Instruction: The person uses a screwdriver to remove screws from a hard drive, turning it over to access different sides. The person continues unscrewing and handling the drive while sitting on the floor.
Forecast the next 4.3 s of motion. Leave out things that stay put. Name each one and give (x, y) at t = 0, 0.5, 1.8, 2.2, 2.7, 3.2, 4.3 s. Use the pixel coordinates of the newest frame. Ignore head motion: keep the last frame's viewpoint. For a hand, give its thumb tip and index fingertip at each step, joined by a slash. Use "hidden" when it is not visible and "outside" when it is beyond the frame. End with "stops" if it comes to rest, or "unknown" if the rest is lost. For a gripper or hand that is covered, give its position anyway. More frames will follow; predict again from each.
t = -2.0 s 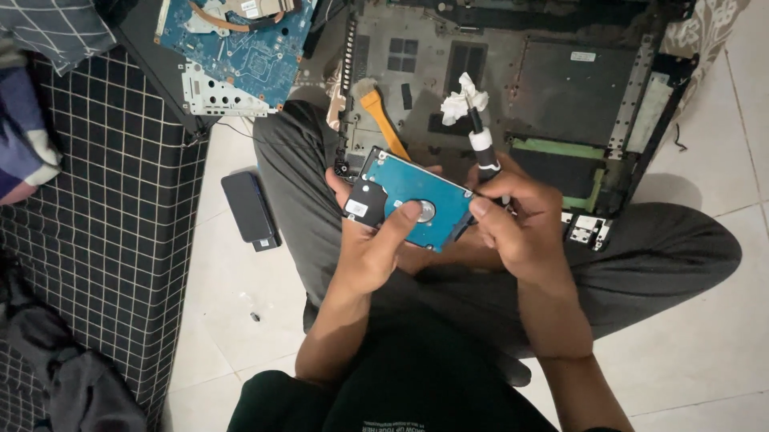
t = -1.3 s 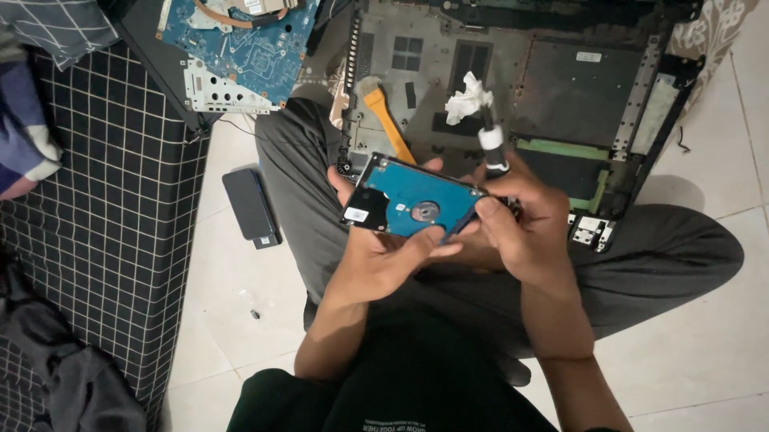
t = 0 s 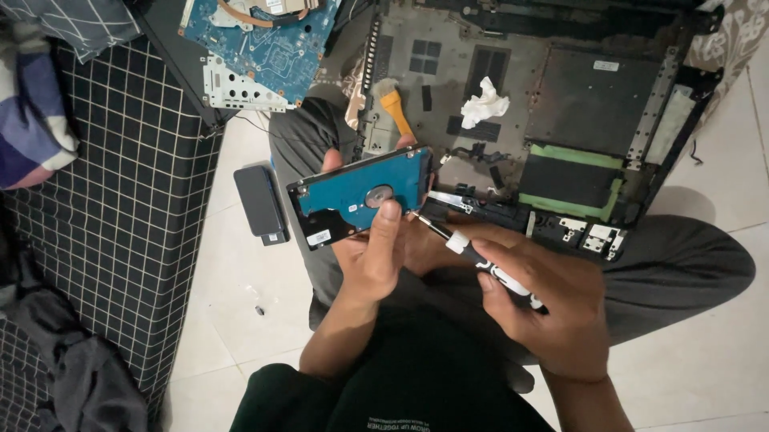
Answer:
blue and black hard drive: (361, 197) (357, 199) (347, 200) (370, 214) (361, 208) (374, 208) (366, 168)
black and white screwdriver: (485, 264) (486, 267) (462, 272) (464, 267) (455, 260) (456, 257) (731, 129)
left hand: (391, 209)/(334, 151) (390, 211)/(327, 156) (368, 212)/(356, 164) (389, 215)/(393, 170) (381, 213)/(376, 161) (386, 208)/(386, 167) (416, 182)/(372, 131)
right hand: (480, 271)/(476, 242) (486, 278)/(485, 248) (453, 283)/(459, 253) (455, 286)/(459, 245) (443, 272)/(451, 241) (443, 264)/(452, 237) (759, 131)/(744, 118)

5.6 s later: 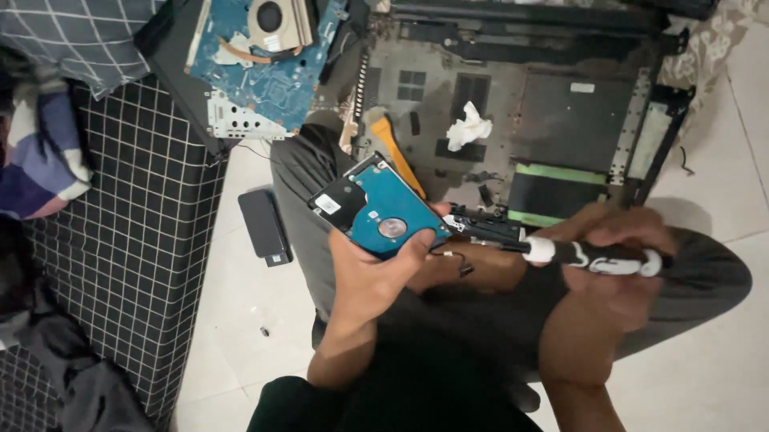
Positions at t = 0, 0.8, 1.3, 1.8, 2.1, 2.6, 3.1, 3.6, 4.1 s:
blue and black hard drive: (377, 209) (362, 216) (366, 224) (367, 233) (366, 238) (369, 242) (367, 242) (359, 242) (351, 243)
black and white screwdriver: (577, 254) (538, 261) (533, 264) (533, 265) (529, 264) (530, 266) (530, 270) (534, 284) (529, 292)
left hand: (431, 231)/(421, 207) (405, 254)/(369, 196) (414, 264)/(378, 207) (418, 268)/(387, 221) (419, 269)/(395, 225) (434, 278)/(329, 199) (431, 278)/(341, 201) (431, 276)/(389, 229) (422, 273)/(331, 206)
right hand: (599, 269)/(592, 238) (543, 276)/(550, 256) (541, 280)/(543, 257) (544, 280)/(545, 255) (543, 281)/(540, 254) (542, 282)/(540, 255) (544, 286)/(540, 258) (545, 301)/(547, 271) (526, 313)/(541, 281)

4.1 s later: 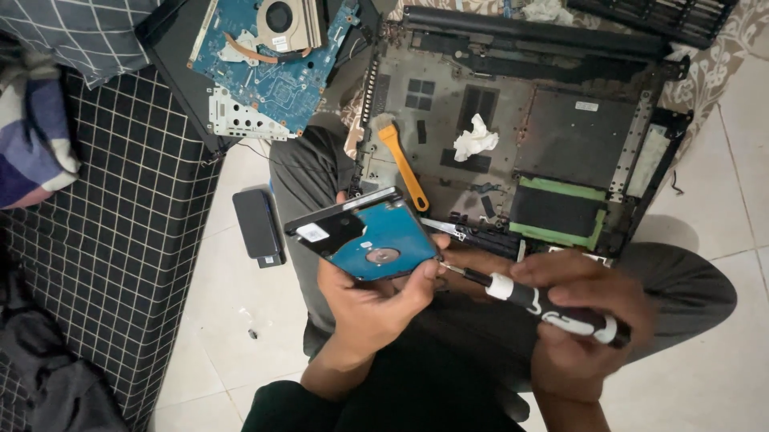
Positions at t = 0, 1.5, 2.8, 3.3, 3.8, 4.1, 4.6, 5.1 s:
blue and black hard drive: (364, 235) (342, 277) (361, 268) (373, 239) (360, 211) (361, 213) (354, 218) (355, 222)
black and white screwdriver: (538, 304) (469, 273) (476, 267) (484, 247) (463, 236) (463, 232) (458, 232) (454, 231)
left hand: (433, 273)/(347, 195) (400, 244)/(369, 235) (407, 236)/(405, 223) (420, 211)/(418, 199) (406, 193)/(410, 183) (403, 191)/(403, 176) (401, 196)/(396, 179) (397, 196)/(396, 182)
right hand: (533, 324)/(553, 293) (472, 291)/(477, 266) (471, 277)/(485, 258) (468, 249)/(487, 233) (462, 246)/(475, 227) (463, 241)/(479, 224) (453, 243)/(471, 223) (447, 242)/(466, 223)

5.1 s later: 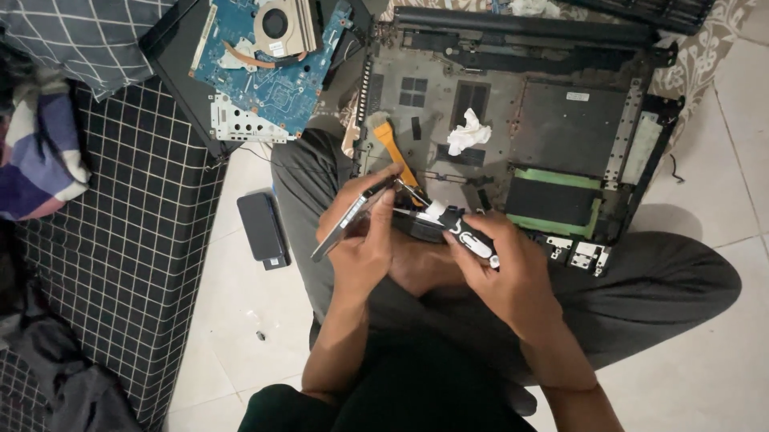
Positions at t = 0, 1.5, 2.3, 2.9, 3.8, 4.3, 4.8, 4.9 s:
blue and black hard drive: (353, 216) (344, 209) (347, 213) (348, 210) (350, 210) (371, 218) (377, 209) (380, 208)
black and white screwdriver: (452, 223) (447, 222) (448, 228) (454, 226) (458, 228) (468, 231) stops
left hand: (393, 190)/(391, 176) (382, 183)/(385, 172) (390, 187)/(387, 171) (394, 185)/(391, 169) (397, 189)/(396, 174) (412, 191)/(408, 175) (419, 187)/(419, 170) (422, 186)/(422, 169)

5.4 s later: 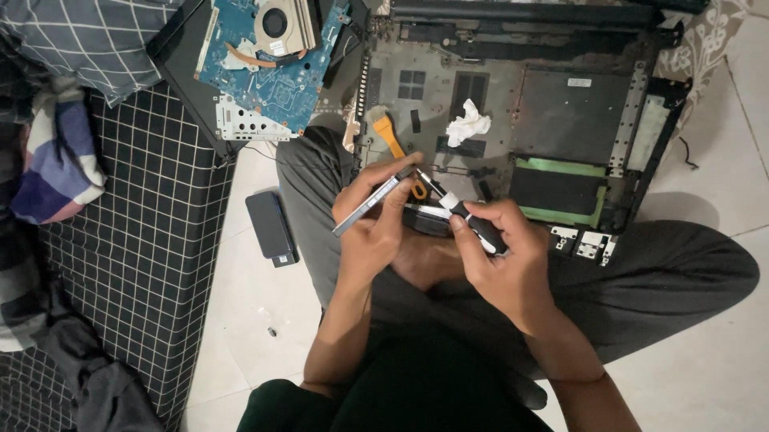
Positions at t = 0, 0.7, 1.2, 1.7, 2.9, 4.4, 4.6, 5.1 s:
blue and black hard drive: (374, 200) (332, 172) (412, 191) (419, 205) (415, 209) (442, 224) stops
black and white screwdriver: (465, 215) (698, 167) (747, 142) (734, 129) (647, 196) (515, 236) stops
left hand: (411, 178)/(410, 159) (385, 179)/(371, 165) (426, 223)/(433, 179) (416, 217)/(433, 186) (400, 227)/(423, 179) (417, 238)/(422, 182) (421, 233)/(435, 189) (427, 228)/(447, 202)
right hand: (457, 221)/(468, 213) (689, 192)/(722, 175) outside/(756, 140) outside/(745, 124) (640, 201)/(684, 197) (531, 247)/(533, 246) stops

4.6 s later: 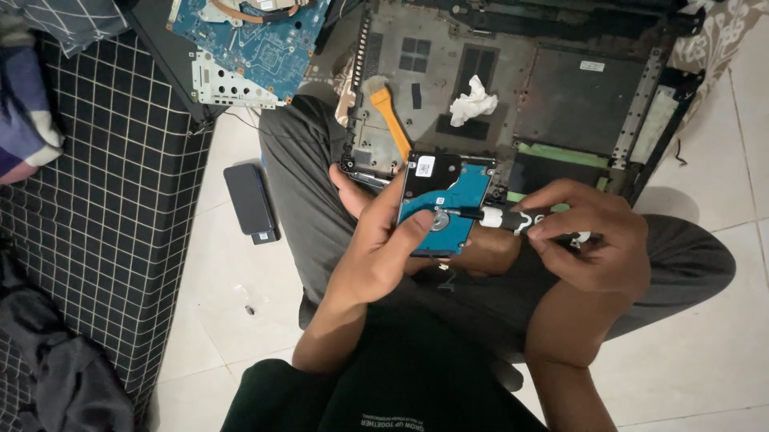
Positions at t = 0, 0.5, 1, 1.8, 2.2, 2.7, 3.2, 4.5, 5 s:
black and white screwdriver: (518, 221) (519, 222) (518, 223) (519, 226) (520, 229) (521, 229) (529, 227) (532, 228) (537, 235)
left hand: (424, 213)/(440, 166) (430, 208)/(453, 181) (422, 214)/(446, 174) (424, 208)/(446, 189) (423, 211)/(443, 194) (426, 212)/(445, 188) (426, 222)/(451, 180) (437, 219)/(450, 209) (441, 217)/(456, 195)
right hand: (532, 234)/(536, 232) (533, 237)/(538, 232) (532, 238)/(537, 231) (533, 243)/(539, 233) (535, 245)/(538, 234) (537, 247)/(539, 234) (549, 244)/(544, 223) (557, 239)/(544, 213) (556, 245)/(553, 221)

